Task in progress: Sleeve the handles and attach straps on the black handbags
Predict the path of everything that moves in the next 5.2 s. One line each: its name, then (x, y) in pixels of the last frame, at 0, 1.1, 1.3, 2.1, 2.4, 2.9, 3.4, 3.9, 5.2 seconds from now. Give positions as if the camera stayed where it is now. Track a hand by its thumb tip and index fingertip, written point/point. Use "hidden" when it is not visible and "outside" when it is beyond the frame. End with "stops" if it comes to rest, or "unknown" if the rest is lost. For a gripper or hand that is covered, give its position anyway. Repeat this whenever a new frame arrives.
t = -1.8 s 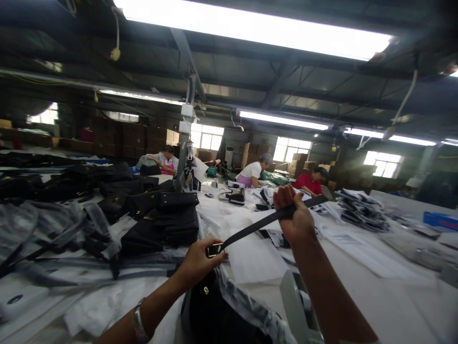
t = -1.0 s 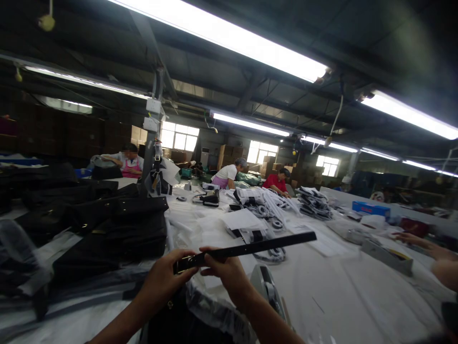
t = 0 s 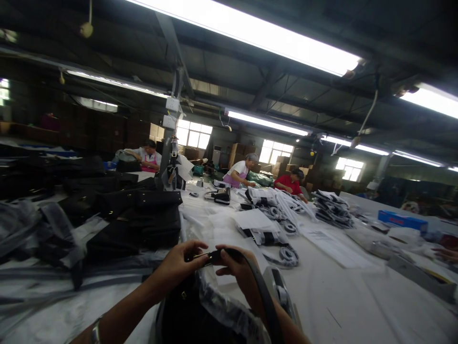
black strap: (235, 254) (220, 220) (229, 224) (234, 240) (232, 262) (207, 259) (192, 251) (167, 258) (206, 227)
left hand: (209, 256)/(208, 249) (201, 251)/(201, 246) (198, 257)/(199, 245) (200, 269)/(203, 254) (194, 260)/(198, 245) (192, 259)/(193, 247) (190, 259)/(194, 241) (145, 255)/(148, 248) (196, 268)/(202, 254)
right hand: (222, 249)/(216, 247) (247, 194)/(242, 187) (258, 203)/(254, 200) (284, 220)/(273, 217) (233, 226)/(233, 240) (205, 252)/(217, 266) (184, 264)/(189, 249) (191, 259)/(190, 246) (199, 200)/(198, 198)

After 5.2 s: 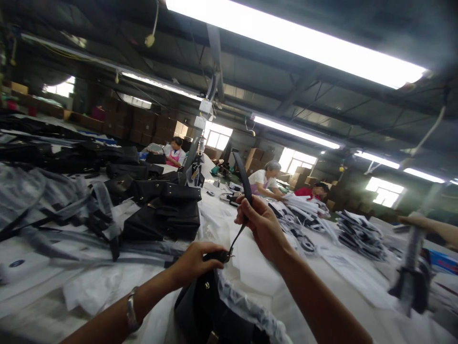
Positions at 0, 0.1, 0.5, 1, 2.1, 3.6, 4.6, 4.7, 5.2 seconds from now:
black handbag: (211, 313) (211, 313) (211, 313) (211, 313) (211, 313) (211, 313) outside outside (261, 328)
black strap: (240, 229) (232, 215) (212, 238) (245, 232) (209, 266) (182, 280) (232, 269) (233, 259) (229, 262)
long translucent handle sleeve: (250, 310) (250, 310) (250, 310) (250, 310) (250, 310) (250, 310) outside (296, 336) (251, 249)
left hand: (224, 267)/(229, 254) (224, 260)/(227, 248) (217, 259)/(219, 250) (208, 266)/(211, 258) (213, 278)/(213, 265) (152, 281)/(152, 272) (229, 268)/(230, 266) (229, 265)/(228, 262) (230, 257)/(234, 259)
right hand: (243, 203)/(238, 201) (232, 226)/(232, 210) (221, 254)/(221, 250) (266, 205)/(261, 203) (216, 265)/(224, 281) (218, 283)/(217, 273) (249, 288)/(242, 285) (250, 267)/(244, 264) (253, 239)/(251, 252)

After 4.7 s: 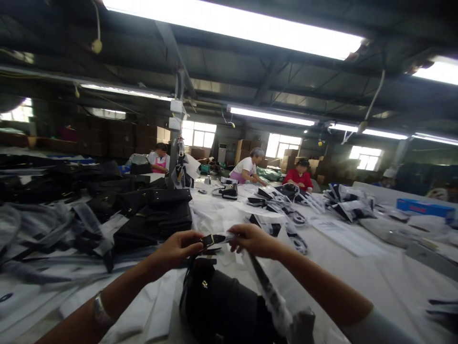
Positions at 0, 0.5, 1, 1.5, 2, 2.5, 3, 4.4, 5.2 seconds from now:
black handbag: (220, 306) (227, 286) (232, 284) (233, 300) (227, 314) (216, 328) (235, 308) (241, 317) (233, 329)
black strap: (213, 241) (208, 244) (221, 257) (227, 254) (223, 265) (220, 271) (215, 263) (205, 268) (205, 272)
long translucent handle sleeve: (266, 287) (226, 228) (236, 241) (249, 237) (249, 247) (247, 253) (246, 242) (231, 235) (238, 231)
left hand: (207, 246)/(210, 244) (206, 238)/(214, 241) (226, 250)/(220, 265) (233, 251)/(228, 267) (229, 268)/(221, 265) (223, 279)/(212, 275) (215, 266)/(217, 257) (209, 256)/(219, 251) (219, 262)/(215, 239)
right hand: (230, 243)/(226, 243) (227, 219)/(230, 231) (237, 230)/(241, 243) (248, 254)/(239, 266) (244, 243)/(228, 246) (235, 255)/(217, 258) (203, 284)/(198, 272) (198, 306)/(194, 293) (255, 285)/(250, 269)

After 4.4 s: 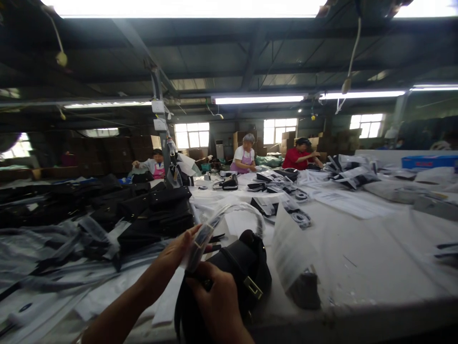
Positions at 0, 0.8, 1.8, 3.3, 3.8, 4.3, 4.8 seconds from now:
black handbag: (233, 282) (223, 292) (223, 283) (223, 279) (217, 284) (225, 275) (225, 280)
long translucent handle sleeve: (218, 212) (225, 208) (215, 204) (221, 202) (212, 207) (216, 202) (220, 202)
left hand: (192, 231)/(207, 229) (202, 235)/(202, 219) (203, 205)/(203, 216) (209, 198)/(214, 192) (183, 244)/(193, 239) (200, 279)/(195, 265) (201, 278)/(200, 273)
right hand: (192, 280)/(187, 269) (245, 253)/(240, 240) (245, 230)/(241, 217) (252, 223)/(249, 225) (221, 288)/(216, 266) (233, 271)/(226, 268) (208, 264)/(204, 264)

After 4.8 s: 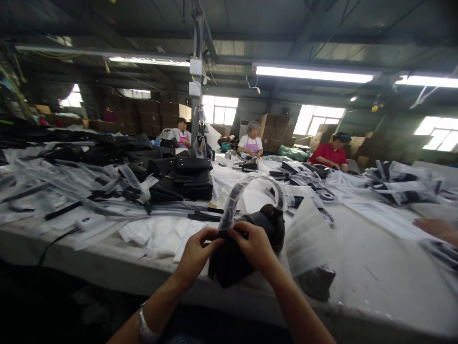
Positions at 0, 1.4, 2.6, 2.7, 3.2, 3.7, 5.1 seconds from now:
black handbag: (245, 248) (245, 249) (245, 246) (245, 246) (248, 246) (248, 247) (256, 242)
black strap: (227, 220) (228, 224) (229, 229) (230, 229) (228, 239) (226, 241) (223, 269)
long translucent handle sleeve: (250, 178) (251, 180) (251, 186) (251, 187) (253, 187) stops
left hand: (223, 240)/(222, 236) (224, 235)/(226, 231) (225, 240)/(226, 236) (225, 239)/(226, 236) (229, 240)/(225, 238) (228, 238)/(224, 238) (207, 243)/(214, 238)
right hand: (231, 230)/(227, 229) (231, 235)/(228, 230) (230, 240)/(230, 238) (230, 240)/(230, 238) (232, 241)/(232, 240) (231, 241)/(228, 236) (218, 270)/(213, 277)

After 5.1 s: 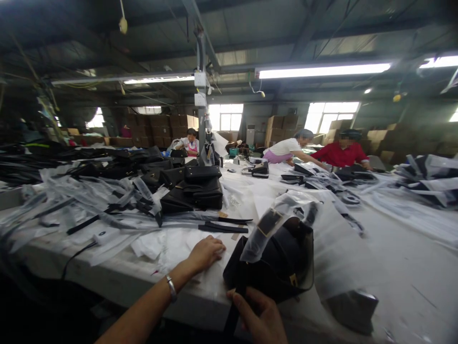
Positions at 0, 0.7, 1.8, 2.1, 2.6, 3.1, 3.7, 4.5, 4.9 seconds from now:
black strap: (238, 291) (236, 274) (232, 280) (232, 287) (228, 287) (228, 287) (235, 265) (230, 256) (232, 254)
short translucent sleeve: (204, 263) (207, 237) (205, 319) outside outside outside (227, 293) (221, 291) (226, 275)
left hand: (220, 257)/(226, 252) (214, 234)/(210, 235) (213, 303)/(214, 307) (203, 322)/(194, 328) (204, 334)/(199, 336) (205, 333)/(204, 335) (228, 268)/(233, 267) (227, 270)/(225, 268) (224, 280)/(233, 271)
right hand: (233, 293)/(228, 300) (230, 290)/(226, 282) (228, 294)/(225, 310) (231, 290)/(224, 288) (231, 281)/(225, 275) (229, 284)/(223, 279) (239, 282)/(232, 285) (227, 260)/(229, 281) (234, 255)/(231, 280)

